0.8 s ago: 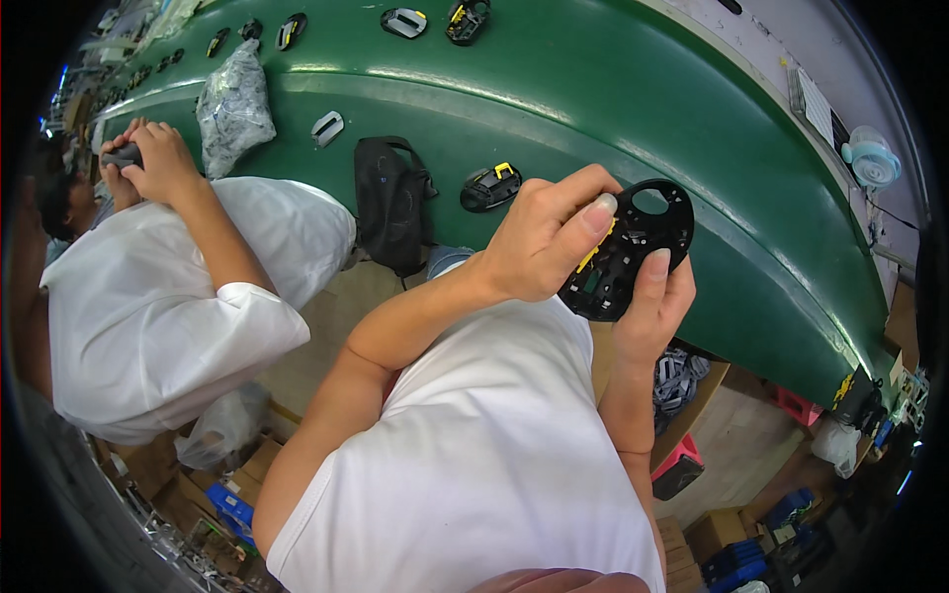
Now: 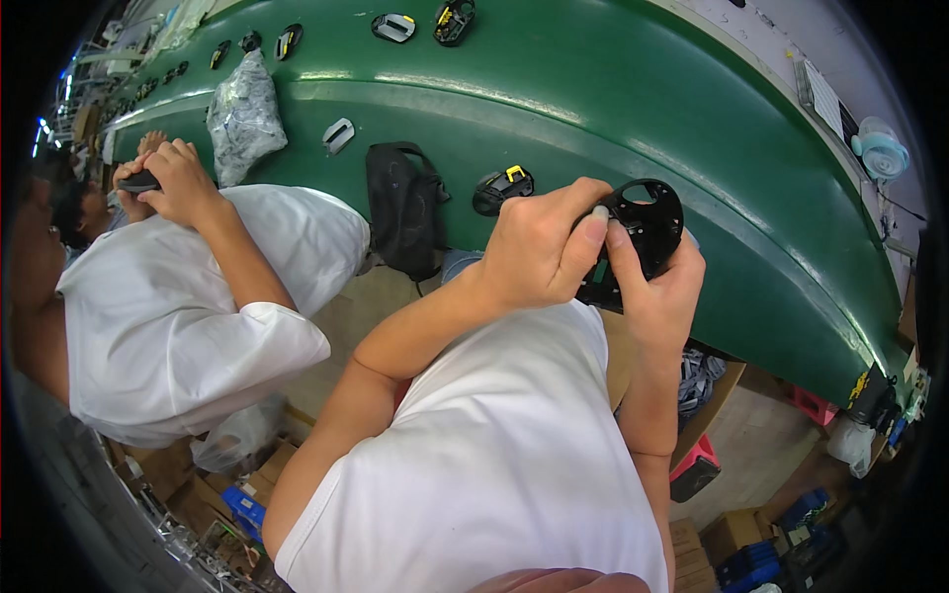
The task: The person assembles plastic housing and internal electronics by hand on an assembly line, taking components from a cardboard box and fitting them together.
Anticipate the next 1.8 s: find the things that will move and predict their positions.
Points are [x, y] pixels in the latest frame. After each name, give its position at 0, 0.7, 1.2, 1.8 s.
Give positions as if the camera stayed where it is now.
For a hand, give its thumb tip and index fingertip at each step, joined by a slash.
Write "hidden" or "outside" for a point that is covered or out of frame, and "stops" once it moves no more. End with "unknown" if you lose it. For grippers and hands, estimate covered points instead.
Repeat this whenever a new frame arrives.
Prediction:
black plastic mouse housing with yellow buttons: [632, 240] [619, 239] [614, 245] [614, 250]
left hand: [605, 215]/[608, 197] [589, 209]/[588, 207] [586, 200]/[593, 182] [592, 196]/[605, 177]
right hand: [617, 230]/[628, 205] [605, 232]/[618, 210] [648, 222]/[635, 197] [646, 231]/[637, 210]

